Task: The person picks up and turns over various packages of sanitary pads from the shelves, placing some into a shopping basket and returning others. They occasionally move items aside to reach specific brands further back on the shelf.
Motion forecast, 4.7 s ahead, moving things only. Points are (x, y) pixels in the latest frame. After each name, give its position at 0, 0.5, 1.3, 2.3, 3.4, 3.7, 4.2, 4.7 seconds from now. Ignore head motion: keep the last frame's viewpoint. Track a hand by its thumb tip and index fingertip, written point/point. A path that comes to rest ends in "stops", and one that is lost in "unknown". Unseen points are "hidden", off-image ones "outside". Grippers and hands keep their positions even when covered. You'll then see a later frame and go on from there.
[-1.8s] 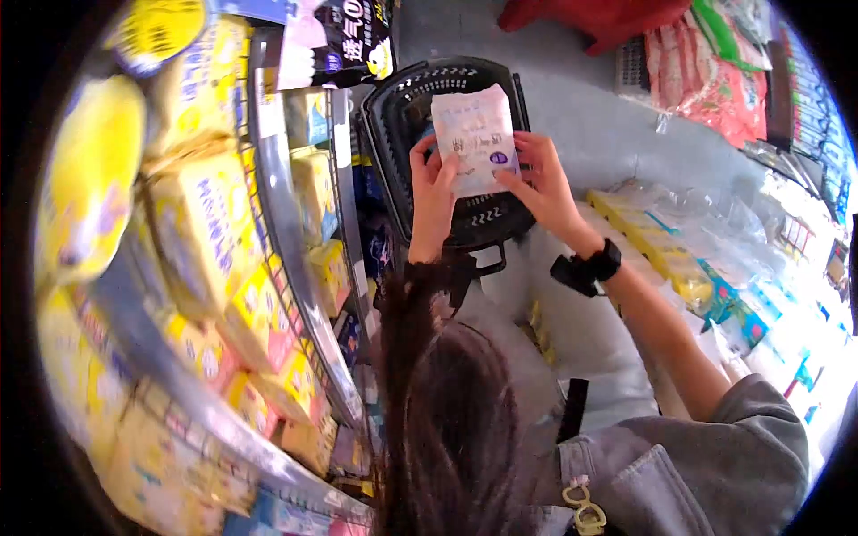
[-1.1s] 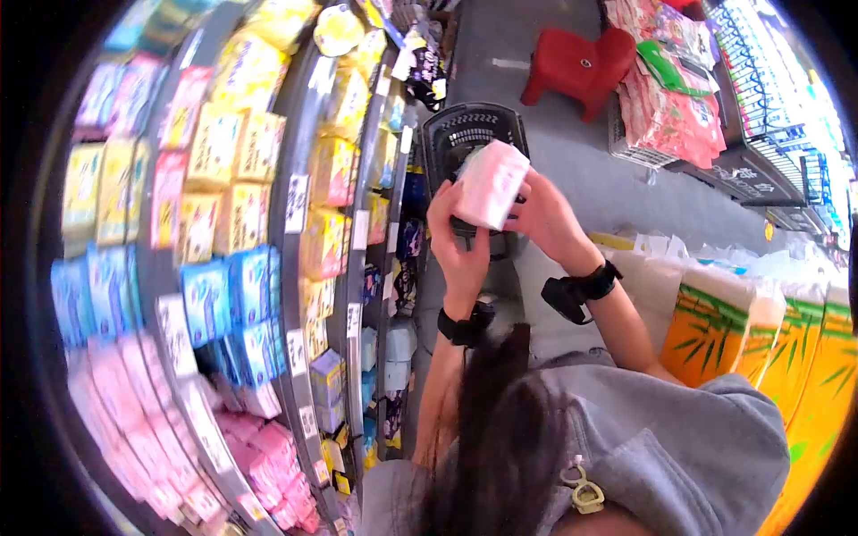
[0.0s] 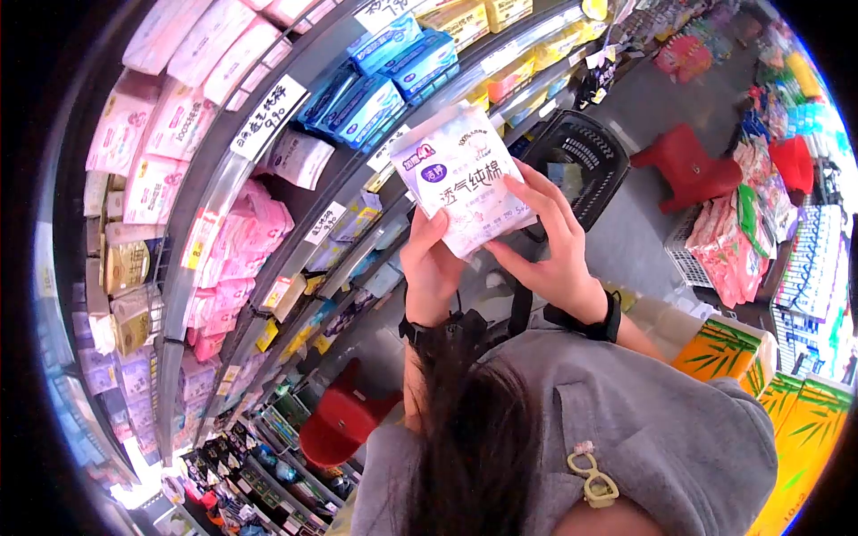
white sanitary pad pack with purple logo: (464, 180) (480, 212) (397, 279) (355, 293) (285, 177) (293, 178) stops
left hand: (436, 212)/(450, 172) (464, 261)/(433, 201) (387, 310)/(383, 290) (355, 326)/(333, 308) (293, 195)/(274, 188) (357, 234)/(316, 224) (509, 246)/(504, 240) (572, 156)/(563, 152)
right hand: (496, 242)/(508, 180) (491, 286)/(507, 194) (452, 282)/(440, 242) (386, 327)/(365, 279) (309, 207)/(282, 173) (382, 230)/(359, 207) (567, 196)/(567, 191) (610, 215)/(608, 219)

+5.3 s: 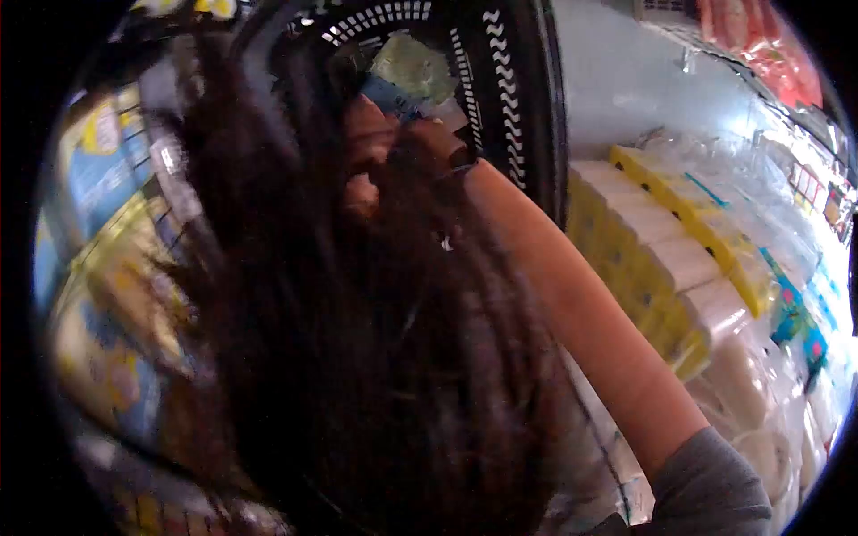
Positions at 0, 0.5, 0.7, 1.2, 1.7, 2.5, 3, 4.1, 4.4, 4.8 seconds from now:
blue sanitary pad pack: (390, 98) (401, 118) (437, 162) hidden hidden outside hidden outside outside outside
left hand: (395, 112)/(365, 100) (401, 119)/(368, 107) (408, 164)/(381, 139) unknown
right hand: (408, 138)/(399, 132) (405, 143)/(417, 123) (451, 211)/(490, 163) unknown

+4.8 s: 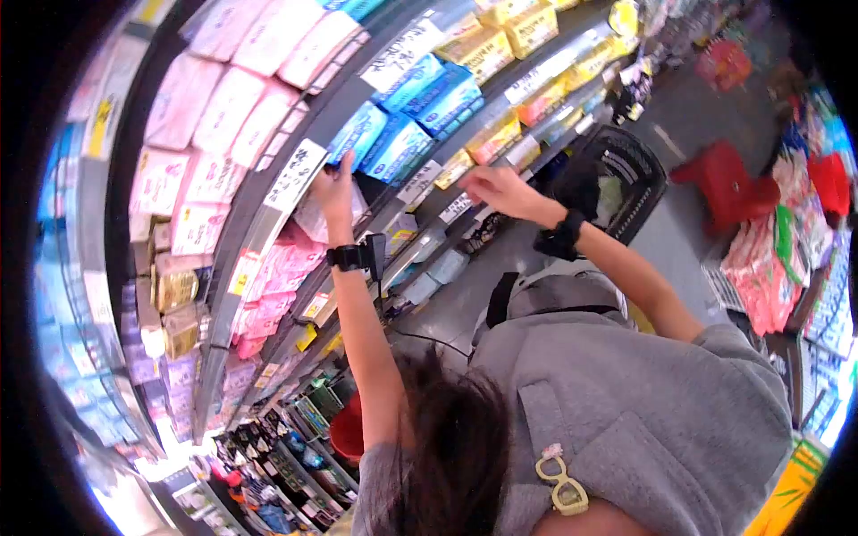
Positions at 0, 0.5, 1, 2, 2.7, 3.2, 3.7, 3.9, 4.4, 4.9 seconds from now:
pale pink sanitary pad pack: (225, 24) (225, 24) (225, 24) (225, 24) (236, 21) outside (623, 188) (623, 194) (599, 198) hidden
left hand: (350, 152)/(333, 145) (548, 245)/(554, 234) (532, 535)/(671, 474) (440, 61)/(431, 35) (236, 57)/(171, 68) (399, 46)/(342, 33) (619, 202)/(614, 183) (604, 213)/(597, 209) (476, 291)/(479, 294) (312, 314)/(293, 308)
right hand: (471, 188)/(467, 187) (633, 298)/(636, 303) (655, 262)/(654, 263) (555, 98)/(550, 92) outside outside (634, 188)/(633, 177) (639, 218)/(640, 213) (594, 239)/(595, 240) (313, 269)/(301, 251)

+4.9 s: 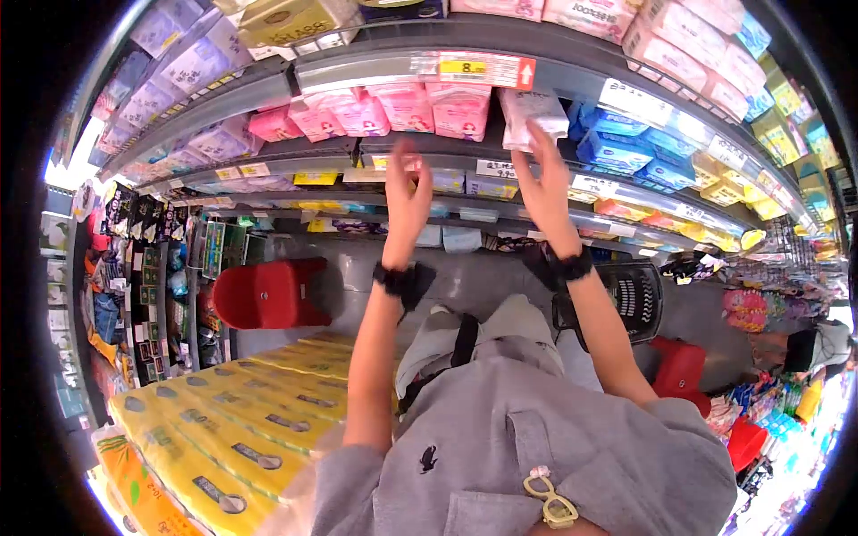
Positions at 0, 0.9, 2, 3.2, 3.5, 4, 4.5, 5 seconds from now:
small bright pink sanitary pad pack: (459, 107) (589, 244) hidden hidden hidden hidden hidden hidden
large lavender sanitary pad pack: hidden hidden hidden (143, 98) (143, 98) (143, 96) (147, 106) (154, 113)
left hand: (428, 171)/(410, 144) (597, 241)/(591, 220) (418, 249)/(419, 243) (119, 158)/(103, 150) (119, 130)/(105, 126) (123, 127)/(107, 122) (119, 142)/(108, 134) (129, 143)/(113, 141)
right hand: (518, 148)/(529, 126) (606, 258)/(623, 239) (525, 229)/(520, 224) (129, 133)/(125, 115) (113, 152)/(108, 125) (112, 133)/(124, 99) (127, 143)/(129, 113) (139, 143)/(129, 127)

